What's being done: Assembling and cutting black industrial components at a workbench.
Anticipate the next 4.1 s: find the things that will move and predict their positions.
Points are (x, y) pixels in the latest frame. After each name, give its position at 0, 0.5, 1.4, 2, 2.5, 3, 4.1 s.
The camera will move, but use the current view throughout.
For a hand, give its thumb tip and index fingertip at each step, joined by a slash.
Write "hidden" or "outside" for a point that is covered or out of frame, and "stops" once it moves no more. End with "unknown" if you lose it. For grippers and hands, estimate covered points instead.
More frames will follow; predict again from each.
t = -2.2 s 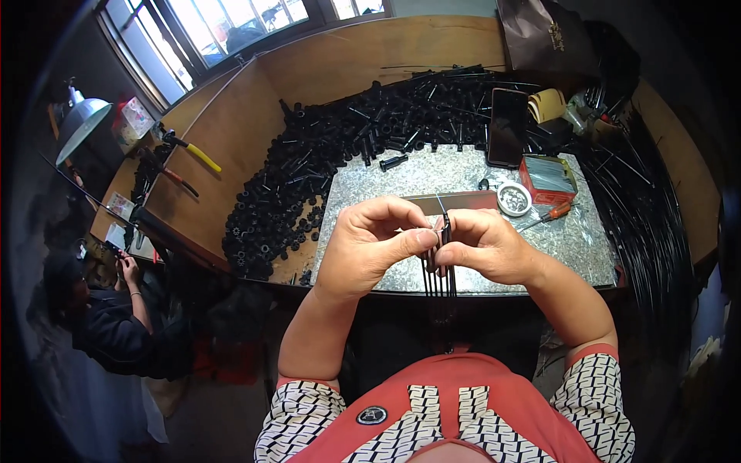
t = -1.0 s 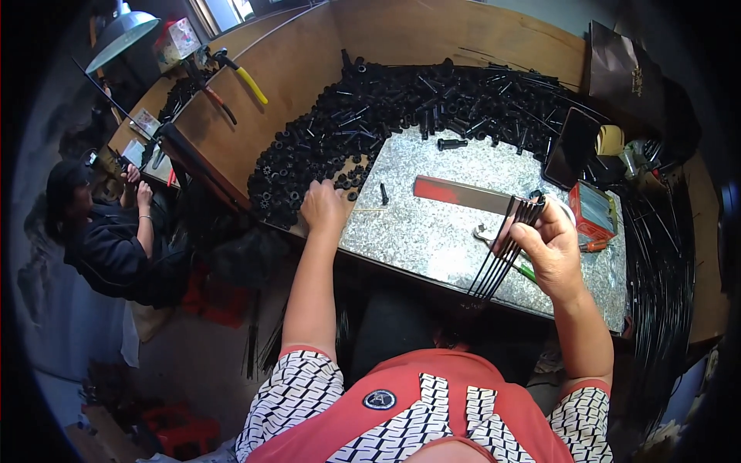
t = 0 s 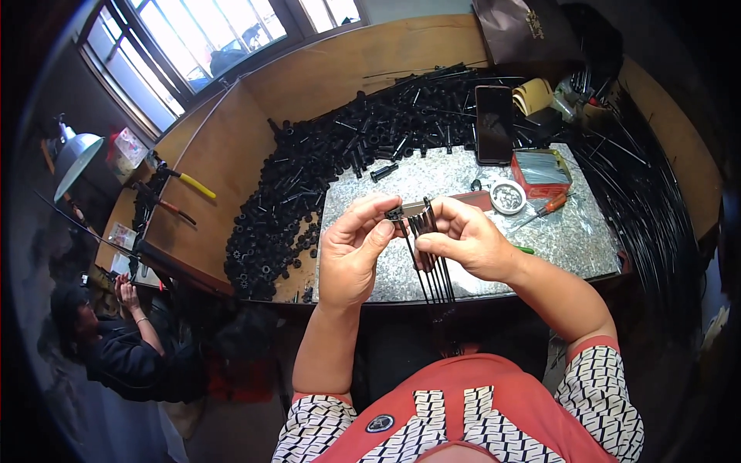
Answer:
bundle of black umbrella ribs threaded on wire: (432, 266) (429, 269) (423, 271) (424, 278) (426, 277) (409, 287) (392, 307)
black plastic umbrella hub: (394, 214) (396, 219) (396, 225) (398, 235) (388, 214) (378, 240) (357, 275)
left hand: (390, 224)/(394, 199) (394, 235)/(396, 207) (383, 230)/(391, 209) (386, 244)/(401, 219) (401, 231)/(388, 202) (391, 256)/(390, 230) (376, 265)/(355, 232)
right hand: (422, 239)/(416, 229) (415, 244)/(412, 233) (408, 245)/(405, 242) (412, 255)/(407, 267) (397, 249)/(418, 244) (392, 268)/(408, 260) (414, 292)/(417, 276)

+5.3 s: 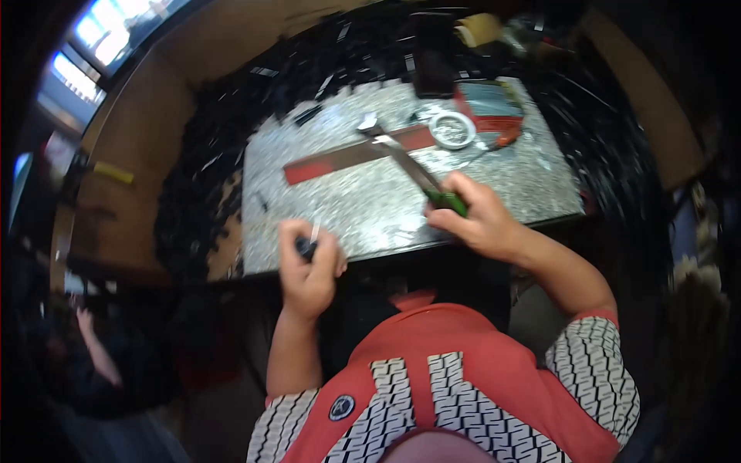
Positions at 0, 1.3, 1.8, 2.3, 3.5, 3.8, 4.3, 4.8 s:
black plastic umbrella hub: (306, 247) (334, 266) (329, 268) (328, 273) (342, 276) (345, 273) (340, 277) (344, 283)
green-handled cutting pincers: (413, 169) (351, 276) (343, 283) (349, 283) (365, 292) (371, 285) (440, 109) (422, 121)
left hand: (330, 236)/(314, 235) (383, 278)/(356, 249) (372, 298)/(358, 253) (365, 307)/(358, 264) (385, 302)/(373, 256) (397, 288)/(369, 247) (390, 292)/(350, 234) (392, 284)/(352, 240)
right hand: (432, 216)/(444, 206) (450, 267)/(456, 249) (447, 269)/(444, 255) (446, 278)/(440, 260) (440, 298)/(426, 280) (437, 289)/(443, 270) (474, 137)/(474, 131) (451, 131)/(452, 132)

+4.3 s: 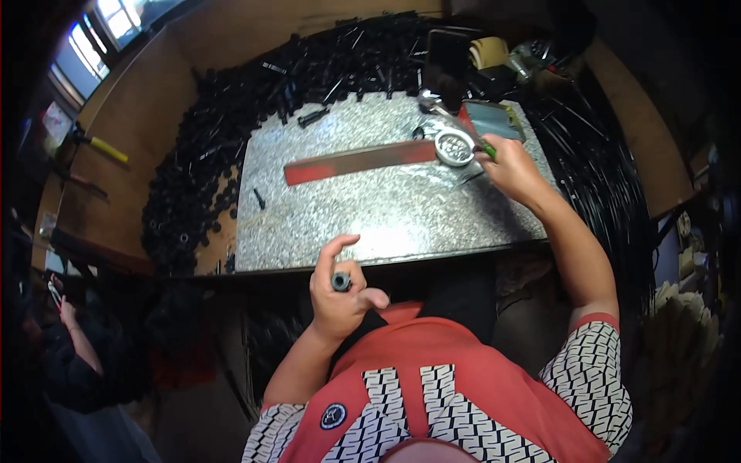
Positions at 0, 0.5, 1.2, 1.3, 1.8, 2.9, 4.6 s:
black plastic umbrella hub: (340, 281) (343, 287) (345, 281) (344, 282) (348, 271) (342, 272) (298, 269)
green-handled cutting pincers: (459, 126) (424, 143) (421, 138) (420, 134) (364, 246) (349, 257) (369, 271)
left hand: (391, 299)/(353, 239) (391, 291)/(353, 245) (390, 284)/(357, 242) (389, 283)/(355, 241) (390, 278)/(350, 229) (386, 283)/(337, 229) (347, 283)/(310, 224)
right hand: (478, 156)/(478, 151) (454, 148)/(454, 150) (451, 146)/(452, 146) (452, 147)/(454, 144) (373, 264)/(370, 253) (363, 278)/(360, 265) (417, 275)/(381, 252)

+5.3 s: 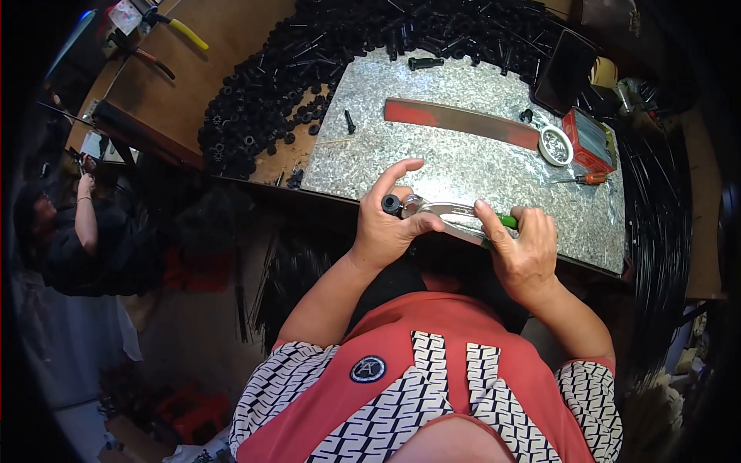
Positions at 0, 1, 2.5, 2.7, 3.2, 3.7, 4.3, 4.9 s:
bundle of black umbrella ribs threaded on wire: hidden hidden (179, 291) (243, 258) (240, 277) (239, 283) (253, 281) (244, 283)
black plastic umbrella hub: (391, 205) (391, 209) hidden (231, 231) (220, 276) (217, 289) (230, 288) (229, 278)
green-handled cutting pincers: (461, 220) (469, 231) (506, 179) stops
left hand: (448, 226)/(420, 166) (444, 248)/(417, 167) unknown
right hand: (497, 232)/(480, 204) (509, 245)/(488, 210) (524, 202)/(531, 169) (528, 201)/(532, 170) (540, 196)/(537, 171) (548, 194)/(545, 170) stops

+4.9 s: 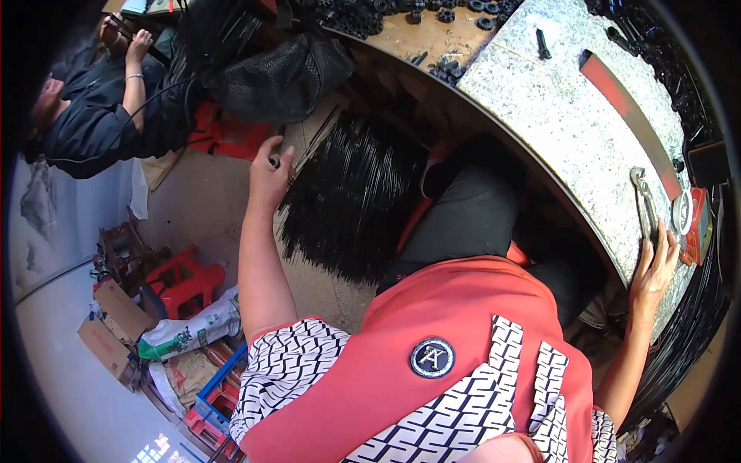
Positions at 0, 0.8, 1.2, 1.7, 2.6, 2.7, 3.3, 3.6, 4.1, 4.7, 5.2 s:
left hand: (291, 150)/(283, 141) (329, 179)/(315, 169) (336, 181)/(322, 169) (333, 167)/(304, 138) (369, 209)/(356, 179) (377, 206)/(366, 173) (443, 214)/(446, 172) (438, 217)/(441, 175) (537, 246)/(562, 222) (575, 241)/(602, 234) (573, 171)/(597, 148)
right hand: (652, 241)/(663, 220) (652, 243)/(661, 223) (653, 243)/(660, 224) (653, 243)/(662, 223) (653, 245)/(662, 226) (654, 248)/(664, 229) (645, 267)/(663, 247) (644, 267)/(662, 249) (629, 264)/(658, 248) (686, 347)/(691, 351) (687, 364)/(685, 360)

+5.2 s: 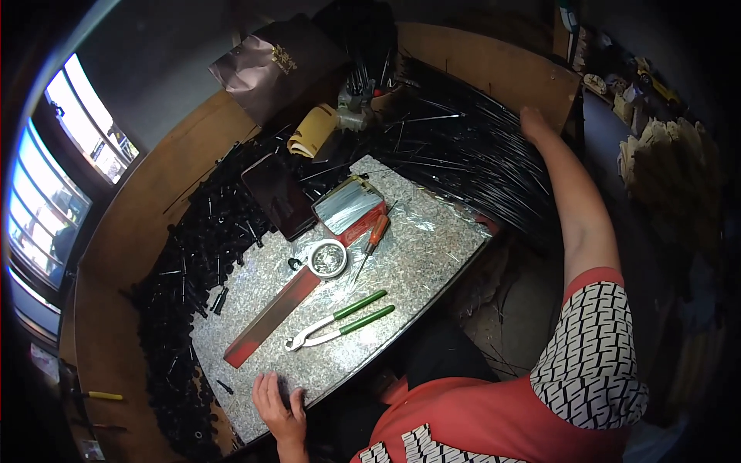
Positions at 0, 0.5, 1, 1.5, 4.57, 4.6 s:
bunch of loose black umbrella ribs: hidden hidden hidden (499, 68) (215, 354) (208, 367)
left hand: (295, 391)/(277, 376) (295, 386)/(274, 373) (295, 386)/(276, 375) (293, 385)/(278, 375) (238, 332)/(227, 326) (235, 338)/(225, 332)
right hand: (524, 115)/(523, 118) (523, 119)/(523, 119) (521, 102)/(522, 102) (508, 76)/(517, 78) (524, 116)/(525, 124) (518, 116)/(518, 124)

